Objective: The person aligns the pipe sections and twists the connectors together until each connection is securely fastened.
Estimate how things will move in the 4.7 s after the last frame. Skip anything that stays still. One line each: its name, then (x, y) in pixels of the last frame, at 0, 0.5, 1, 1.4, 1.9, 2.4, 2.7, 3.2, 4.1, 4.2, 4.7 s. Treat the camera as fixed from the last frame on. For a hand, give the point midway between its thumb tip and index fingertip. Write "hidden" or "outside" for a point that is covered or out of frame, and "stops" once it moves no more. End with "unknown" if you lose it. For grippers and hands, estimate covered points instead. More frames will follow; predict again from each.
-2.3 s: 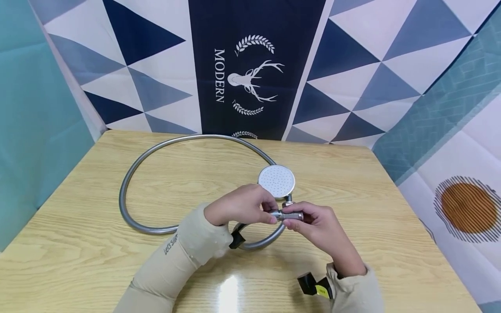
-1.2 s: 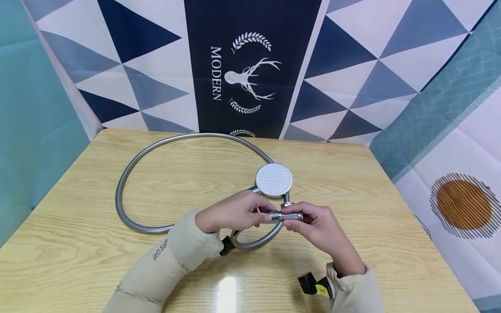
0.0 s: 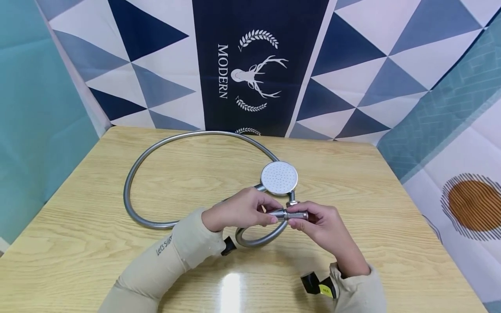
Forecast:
gray flexible shower hose: (245, 227) (246, 224) (248, 223) (250, 224) stops
left hand: (289, 217) (286, 216) (284, 217) (282, 222) (285, 225) (283, 227) (284, 224) (290, 224) (283, 226) (284, 225) (285, 222)

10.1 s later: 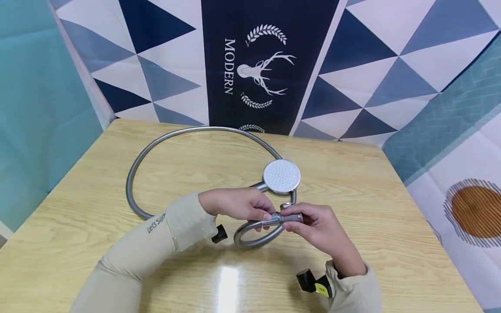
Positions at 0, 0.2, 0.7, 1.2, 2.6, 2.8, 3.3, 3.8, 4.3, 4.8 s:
gray flexible shower hose: (250, 224) (250, 225) (251, 224) (250, 224) (242, 224) (242, 224) (252, 210) (252, 210) (250, 210) (246, 219)
metal angle valve fitting: (291, 217) (290, 218) (291, 217) (291, 217) (292, 211) (292, 212) (282, 181) (271, 173) (252, 167) (238, 177)
left hand: (279, 223) (278, 223) (280, 222) (281, 222) (286, 216) (285, 218) (281, 200) (275, 191) (260, 172) (247, 173)
right hand: (289, 220) (288, 220) (290, 219) (289, 219) (289, 213) (290, 214) (293, 186) (261, 205) (254, 213) (250, 224)

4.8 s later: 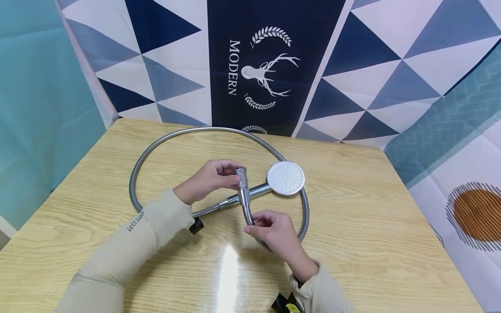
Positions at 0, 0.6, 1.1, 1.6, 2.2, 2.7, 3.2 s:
gray flexible shower hose: (250, 220) (254, 230) (256, 232) (256, 235) (254, 241) stops
metal angle valve fitting: (242, 178) (233, 195) (232, 202) (232, 210) (229, 216) (227, 219) (226, 220)
left hand: (251, 174) (241, 193) (239, 201) (239, 207) (235, 215) (234, 220) (234, 221)
right hand: (254, 225) (261, 236) (265, 238) (265, 242) (262, 247) stops

